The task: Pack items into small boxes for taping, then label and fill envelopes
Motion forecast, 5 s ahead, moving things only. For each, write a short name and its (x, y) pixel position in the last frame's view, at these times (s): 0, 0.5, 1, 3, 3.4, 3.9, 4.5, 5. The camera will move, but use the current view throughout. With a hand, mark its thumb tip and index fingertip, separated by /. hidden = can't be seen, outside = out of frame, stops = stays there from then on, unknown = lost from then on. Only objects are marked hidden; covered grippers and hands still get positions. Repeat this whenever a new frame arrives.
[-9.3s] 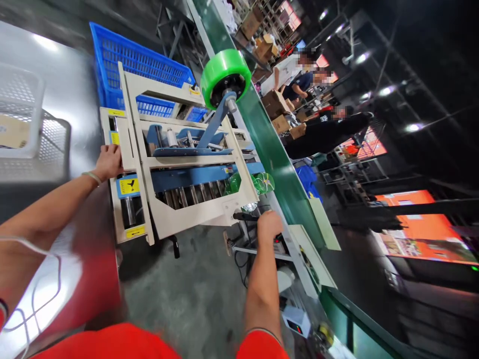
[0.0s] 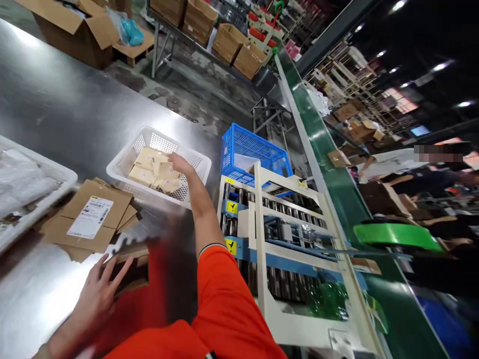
small brown cardboard box: (130, 269) (116, 289) outside outside outside (234, 255) hidden hidden
small tan paper envelope: hidden (170, 179) (123, 269) (135, 259) hidden hidden hidden hidden
left hand: (108, 289)/(130, 260) (124, 281)/(130, 254) (108, 264)/(109, 256) (126, 267)/(118, 259) (127, 278)/(125, 251) (199, 230)/(199, 214) (183, 220)/(191, 209) (79, 235)/(74, 228)
right hand: (174, 164)/(168, 162) (180, 182)/(173, 172) (144, 270)/(137, 264) (140, 260)/(148, 245) (130, 282)/(140, 250) (177, 274)/(187, 269) (186, 273)/(186, 269) (120, 228)/(122, 227)

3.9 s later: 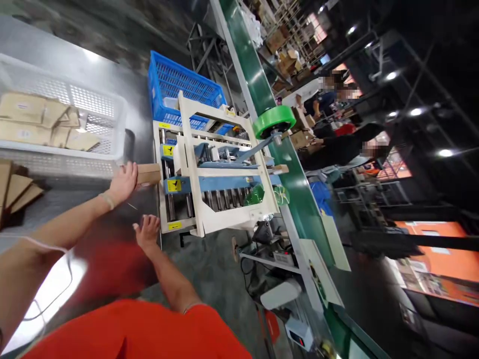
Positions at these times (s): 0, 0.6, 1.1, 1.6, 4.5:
small brown cardboard box: (146, 175) hidden hidden hidden (281, 171)
small brown cardboard box: outside outside outside (68, 249) (69, 248)
left hand: (137, 179)/(133, 164) (109, 172)/(117, 159) outside (38, 259)/(61, 249) (53, 272)/(78, 240)
right hand: (135, 225)/(144, 218) (142, 221)/(142, 218) (21, 205)/(28, 204) (102, 235)/(93, 232) (69, 120)/(51, 117)

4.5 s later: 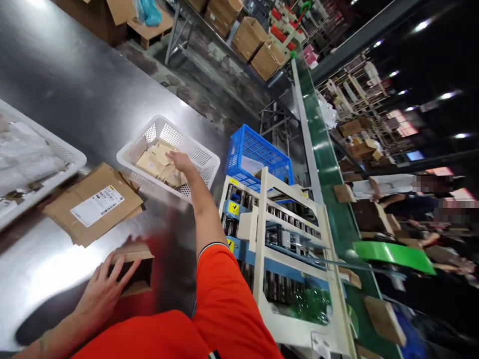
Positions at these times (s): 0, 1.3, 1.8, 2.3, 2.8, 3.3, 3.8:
small brown cardboard box: (132, 271) (126, 287) (121, 288) (120, 282) (130, 278) (123, 279) (153, 262)
small tan paper envelope: hidden (156, 229) (129, 273) (133, 265) (135, 259) (134, 260) hidden
left hand: (109, 287)/(136, 263) (109, 262)/(115, 252) (111, 255)/(114, 250) (111, 255)/(109, 253) (129, 273)/(124, 269) (126, 263)/(117, 239) (140, 265)/(140, 235)
right hand: (176, 162)/(165, 155) (175, 237)/(166, 226) (142, 277)/(135, 269) unknown

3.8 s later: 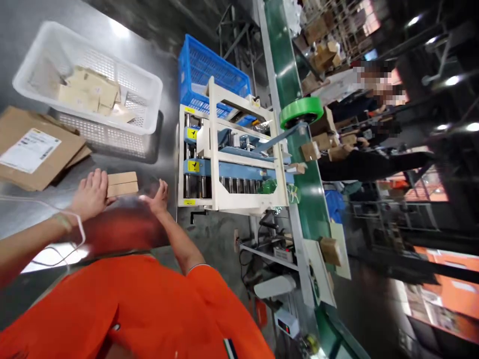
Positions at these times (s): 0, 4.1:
small brown cardboard box: (120, 184) (295, 167)
small brown cardboard box: (28, 150) (98, 191)
left hand: (114, 195)/(103, 174) (88, 197)/(95, 180)
right hand: (134, 196)/(152, 178) (125, 156)/(125, 160)

